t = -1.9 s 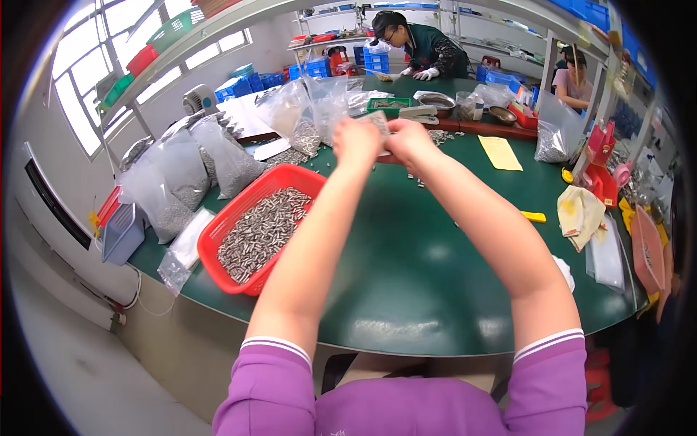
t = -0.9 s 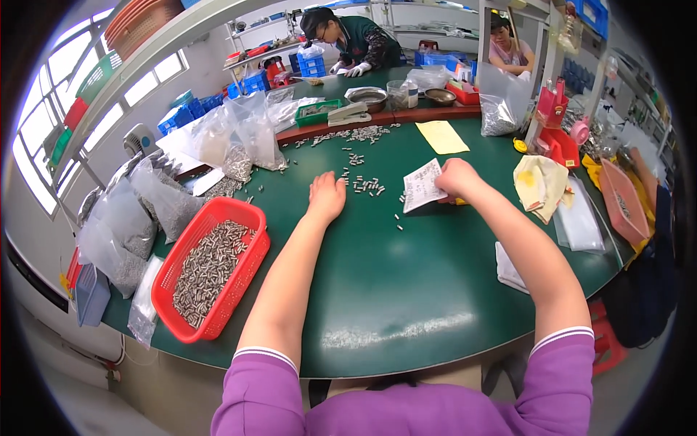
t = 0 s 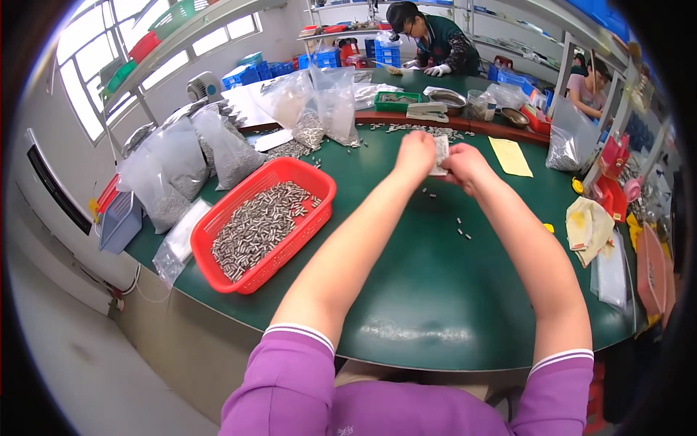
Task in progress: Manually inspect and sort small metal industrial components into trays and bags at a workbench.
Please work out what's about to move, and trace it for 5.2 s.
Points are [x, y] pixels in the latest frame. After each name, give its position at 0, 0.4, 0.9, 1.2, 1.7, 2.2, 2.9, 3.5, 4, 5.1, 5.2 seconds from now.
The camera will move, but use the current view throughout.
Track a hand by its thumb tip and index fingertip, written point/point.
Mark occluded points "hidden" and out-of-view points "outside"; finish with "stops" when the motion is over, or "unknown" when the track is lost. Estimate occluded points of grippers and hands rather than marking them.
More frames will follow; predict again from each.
white printed paper slip: [440, 154] [317, 148] [523, 205] [532, 206] stops
red basket of metal pins: [264, 225] [264, 225] [264, 225] [264, 225] [264, 225] [264, 225] [264, 225] [249, 217] [250, 191] stops
clear plastic bag of pins: [335, 105] [335, 105] [335, 105] [335, 105] [335, 105] [335, 105] [335, 105] [335, 105] [335, 105] [341, 98] [345, 86]
left hand: [426, 133]/[424, 136] [248, 170]/[241, 165] [300, 300]/[297, 275] [285, 304]/[291, 286] [284, 307]/[290, 287] [306, 325]/[301, 293] [316, 327]/[318, 309] [226, 301]/[258, 299] [338, 296]/[342, 282] [290, 116]/[282, 124] [291, 106]/[292, 114]
right hand: [438, 165]/[434, 158] [343, 134]/[337, 123] [534, 208]/[543, 198] [557, 237]/[564, 222] [534, 249]/[541, 236] [528, 268]/[533, 253] [358, 188]/[348, 178] [321, 172]/[317, 165] [318, 181]/[316, 175] [354, 109]/[355, 115] [359, 99]/[358, 108]

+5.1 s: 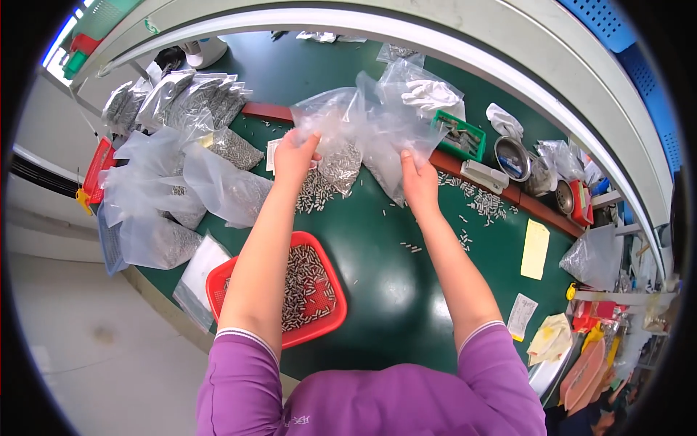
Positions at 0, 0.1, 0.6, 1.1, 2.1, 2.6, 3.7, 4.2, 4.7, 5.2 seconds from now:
stained clear bag of pins: [332, 135] [337, 137] [278, 107] [257, 131] stops
clear plastic bag of pins: [394, 142] [405, 135] [349, 142] [281, 174] stops
left hand: [316, 136]/[304, 134] [319, 124]/[318, 129] [242, 95]/[246, 98] [227, 187]/[217, 174] [339, 209]/[332, 181] [339, 211]/[329, 184] [366, 231]/[359, 214] [407, 226]/[397, 203] stops
right hand: [405, 151]/[402, 149] [416, 149]/[409, 147] [349, 167]/[338, 158] [353, 199]/[345, 185] [359, 185]/[359, 173] [362, 192]/[356, 183] [379, 213]/[375, 206] [389, 185]/[383, 172] [388, 175]/[388, 165] [372, 161]/[374, 154]

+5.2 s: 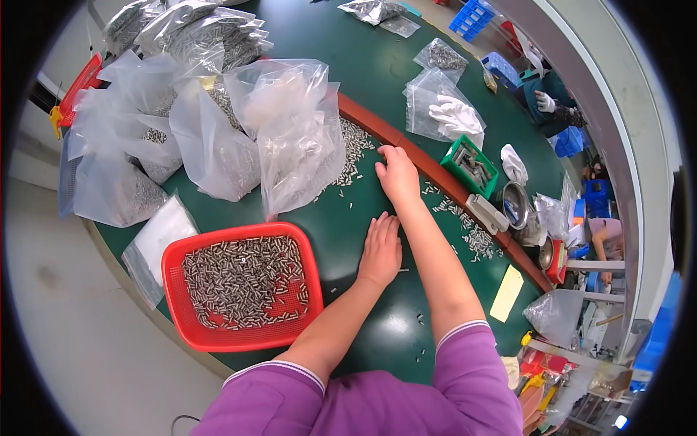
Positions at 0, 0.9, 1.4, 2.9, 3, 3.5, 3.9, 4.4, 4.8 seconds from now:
left hand: [395, 241]/[395, 217] [398, 240]/[395, 217] [399, 240]/[394, 218] [401, 242]/[399, 219] [402, 242]/[399, 220] [403, 247]/[398, 219] [404, 244]/[398, 219] [406, 248]/[400, 222] [408, 248]/[403, 224]
right hand: [378, 161]/[383, 155] [372, 160]/[375, 157] [361, 182]/[358, 169] [408, 218]/[406, 211] [409, 218]/[407, 211] [358, 181]/[355, 175] [372, 195]/[374, 191] [348, 208]/[344, 199] [332, 201]/[330, 193]

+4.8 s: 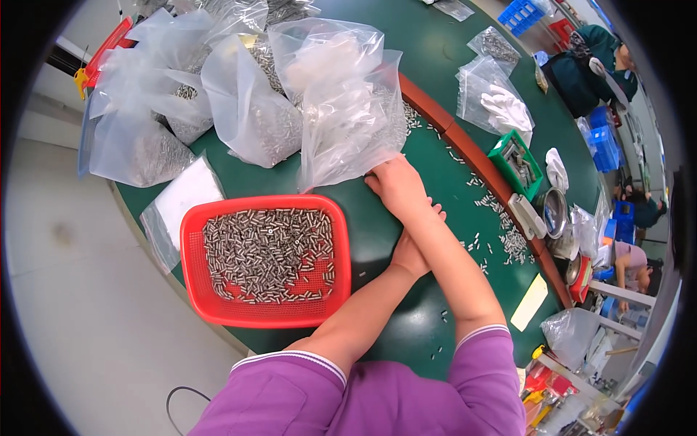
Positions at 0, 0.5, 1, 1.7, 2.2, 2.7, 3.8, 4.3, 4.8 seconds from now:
left hand: [443, 239]/[441, 213] [444, 235]/[442, 213] [444, 236]/[442, 214] [444, 235]/[442, 214] [445, 236]/[441, 213] [441, 249]/[440, 216] [432, 233]/[433, 200] stops
right hand: [372, 179]/[371, 170] [358, 184]/[351, 160] [352, 184]/[348, 165] [343, 184]/[345, 161] [348, 184]/[350, 167] [374, 202]/[375, 196] [429, 161]/[428, 141] [443, 163]/[444, 160] [429, 153]/[433, 139]

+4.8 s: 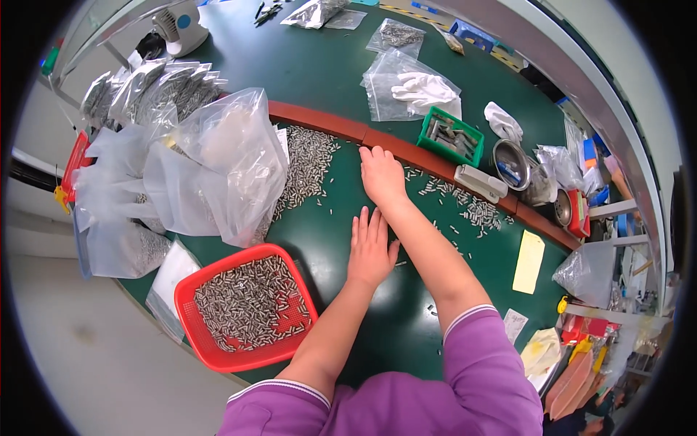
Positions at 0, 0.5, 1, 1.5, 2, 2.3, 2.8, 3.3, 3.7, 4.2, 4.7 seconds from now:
yellow paper sheet: [528, 262] [528, 262] [528, 262] [528, 262] [527, 259] [403, 206] [326, 196] [336, 185] [332, 178] stops
left hand: [395, 242]/[382, 212] [392, 241]/[379, 212] [378, 238]/[375, 212] [364, 235]/[368, 211] [369, 235]/[373, 212] [377, 233]/[373, 212] [383, 239]/[380, 212] [392, 237]/[375, 210] [396, 241]/[377, 212] [382, 239]/[379, 215] [373, 239]/[375, 217]
right hand: [365, 166]/[363, 151] [364, 176]/[357, 160] [406, 217]/[417, 192] [448, 239]/[466, 218] [531, 268]/[529, 267] [414, 216]/[419, 200] [337, 202]/[343, 179] [352, 184]/[373, 166] [355, 166]/[355, 153] [371, 178]/[372, 160] [409, 232]/[413, 212]

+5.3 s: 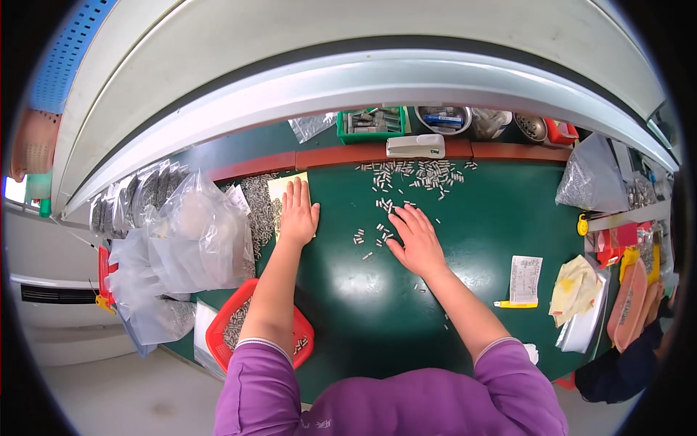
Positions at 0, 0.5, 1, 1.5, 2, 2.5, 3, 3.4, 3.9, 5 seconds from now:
bunch of loose metal pins: [423, 175] [423, 175] [416, 176] [409, 177] [408, 181] [404, 187] [405, 220] [412, 265] [411, 270] [410, 335]
left hand: [316, 204]/[302, 183] [323, 197]/[311, 180] [370, 188]/[363, 168] [390, 184]/[386, 164] [395, 184]/[391, 165] [395, 183]/[396, 165] [391, 216]/[399, 199] [399, 264]/[405, 247] [391, 258]/[393, 239] [358, 306]/[353, 284]
right hand: [391, 241]/[393, 216] [392, 239]/[396, 215] [447, 173]/[457, 163] [420, 175]/[428, 162] [414, 178]/[419, 164] [410, 179]/[411, 165] [405, 209]/[405, 197] [411, 256]/[410, 242] [410, 253]/[406, 239] [425, 323]/[420, 302]

